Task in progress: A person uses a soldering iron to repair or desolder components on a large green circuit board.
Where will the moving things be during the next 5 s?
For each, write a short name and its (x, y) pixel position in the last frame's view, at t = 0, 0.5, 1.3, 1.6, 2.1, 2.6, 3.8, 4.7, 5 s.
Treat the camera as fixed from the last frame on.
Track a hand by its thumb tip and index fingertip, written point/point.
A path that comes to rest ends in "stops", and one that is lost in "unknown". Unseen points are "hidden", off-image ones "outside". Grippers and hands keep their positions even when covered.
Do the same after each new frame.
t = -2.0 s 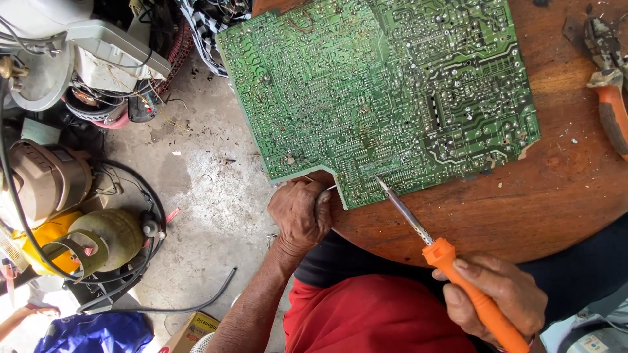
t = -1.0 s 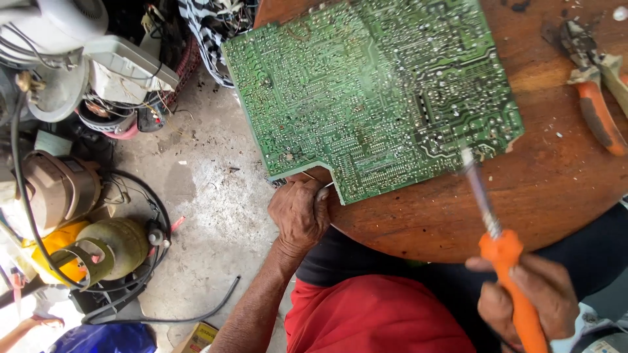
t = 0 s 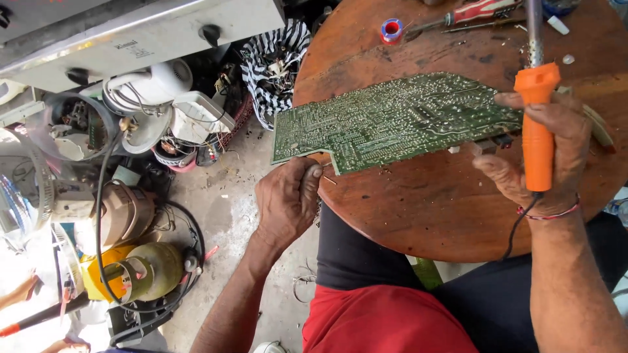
large green circuit board: (392, 123) (431, 148) (429, 138) stops
orange-handled soldering iron: (537, 78) (604, 87) (612, 62) (617, 62) (620, 66) (612, 66) (613, 68) (603, 72) (604, 74)
thin metal pick tool: (325, 165) (332, 154) (346, 133) (346, 137) (342, 142) (348, 133) (346, 135) (348, 131) (337, 126)
left hand: (317, 168)/(318, 172) (323, 161)/(323, 169) (349, 132)/(326, 134) (357, 140)/(329, 149) (359, 144)/(330, 161) (345, 135)/(313, 142) (357, 137)/(327, 145) (353, 131)/(322, 138) (351, 126)/(340, 101)
right hand: (477, 168)/(533, 114) (504, 156)/(584, 125) (514, 136)/(592, 98) (508, 133)/(595, 101) (509, 126)/(593, 106) (506, 131)/(591, 103) (507, 135)/(588, 107) (504, 134)/(582, 107) (507, 139)/(587, 109)

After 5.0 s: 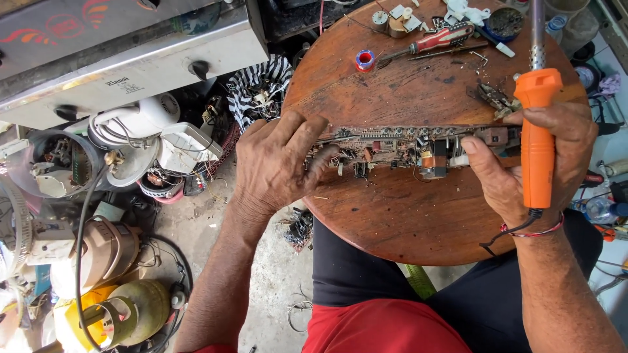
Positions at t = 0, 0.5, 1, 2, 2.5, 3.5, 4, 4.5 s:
large green circuit board: (407, 146) (408, 154) (410, 158) (391, 168) (392, 154) stops
orange-handled soldering iron: (538, 87) (542, 92) (544, 92) (502, 168) (453, 198) (443, 197) (440, 196) (507, 223)
thin metal pick tool: (322, 143) hidden hidden hidden hidden (352, 212) (336, 213) (391, 185)
left hand: (334, 143)/(323, 121) (335, 168)/(338, 145) (330, 178)/(341, 160) (360, 218)/(368, 209) (369, 213)/(376, 204) (349, 210)/(346, 213) (323, 219)/(331, 218) (406, 145)/(412, 147)
right hand: (471, 147)/(529, 116) (477, 153)/(536, 122) (483, 154)/(539, 123) (458, 208)/(496, 191) (429, 224)/(447, 211) (437, 205)/(433, 209) (434, 211)/(429, 207) (483, 250)/(500, 241)

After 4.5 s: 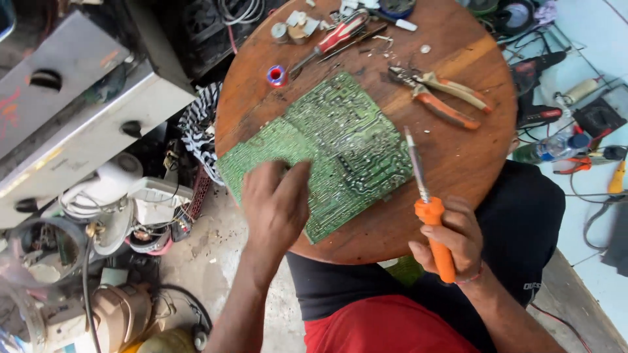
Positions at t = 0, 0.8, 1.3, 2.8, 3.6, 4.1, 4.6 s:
orange-handled soldering iron: (429, 210) (498, 216) (483, 210) (390, 253) (392, 237) (408, 142) (419, 204)
blue and red solder spool: (277, 76) (280, 82) (283, 89) (344, 287) (321, 287) (277, 265) (252, 246)
thin metal pick tool: (327, 195) (401, 123) stops
left hand: (301, 167)/(308, 167) (312, 62)/(300, 40) (293, 91)/(289, 78) (352, 295)/(360, 289) (341, 283)/(344, 280) (288, 251)/(293, 256) (261, 231)/(269, 229)
right hand: (413, 244)/(426, 231) (480, 251)/(499, 237) (457, 242)/(470, 232) (374, 290)/(380, 284) (373, 274)/(382, 266) (389, 170)/(396, 156) (389, 232)/(402, 218)

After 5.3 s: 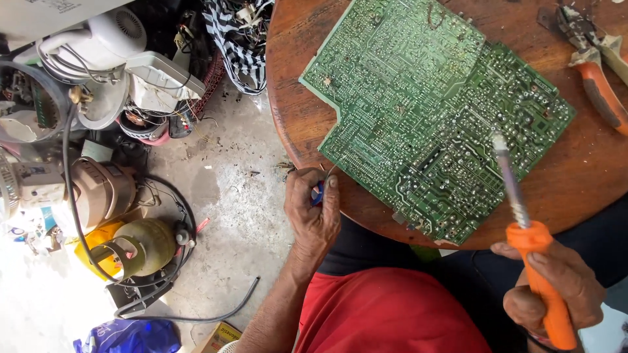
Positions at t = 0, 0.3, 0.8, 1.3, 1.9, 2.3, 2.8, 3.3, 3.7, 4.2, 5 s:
orange-handled soldering iron: (530, 240) (468, 199) (441, 193) (437, 192) (436, 192) (435, 191) (428, 198) (421, 205) (422, 203) (426, 201) (427, 202)
blue and red solder spool: (318, 192) (323, 190) (325, 180) (327, 178) stops
left hand: (330, 179)/(327, 176) (333, 171)/(332, 172) (336, 162)/(332, 164) (337, 162)/(333, 163) (336, 161)/(333, 162) (337, 160)/(332, 163) (337, 161)/(333, 161) stops
right hand: (538, 261)/(507, 244) (472, 231)/(492, 209) (458, 217)/(460, 191) (453, 214)/(456, 189) (453, 214)/(453, 190) (451, 215)/(453, 189) (437, 221)/(439, 198) (425, 230)/(432, 208) (427, 226)/(430, 204) (433, 223)/(436, 202) (433, 225)/(437, 203)

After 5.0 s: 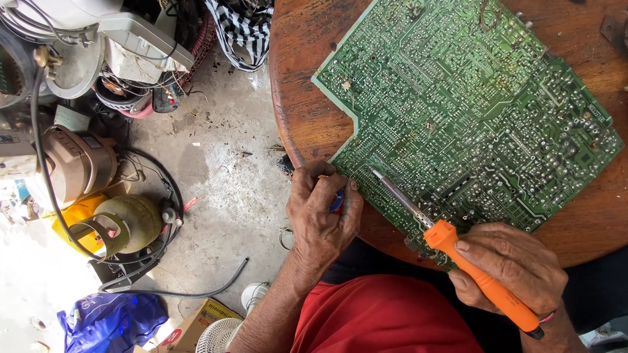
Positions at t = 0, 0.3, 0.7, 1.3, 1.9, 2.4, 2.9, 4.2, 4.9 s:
orange-handled soldering iron: (447, 241) (446, 239) (446, 240) (447, 240) (446, 239) (448, 239) (456, 232) (443, 246) (442, 246)
right hand: (452, 267)/(460, 245) (452, 266)/(460, 244) (450, 267)/(459, 245) (454, 268)/(462, 243) (452, 267)/(460, 244) (453, 267)/(461, 242) (471, 262)/(477, 232) (446, 272)/(456, 251) (443, 272)/(455, 252)

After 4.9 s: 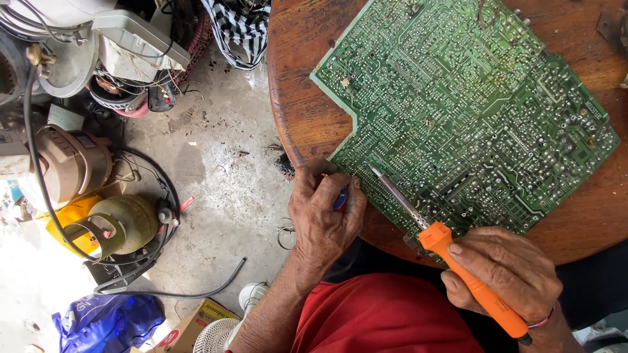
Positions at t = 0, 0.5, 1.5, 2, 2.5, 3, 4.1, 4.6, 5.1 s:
right hand: (443, 269)/(454, 249) (443, 273)/(453, 252) (435, 274)/(446, 252) (430, 272)/(442, 252) (430, 273)/(444, 253) (440, 272)/(451, 250) (443, 268)/(455, 246) (444, 273)/(452, 250) (441, 273)/(450, 253)

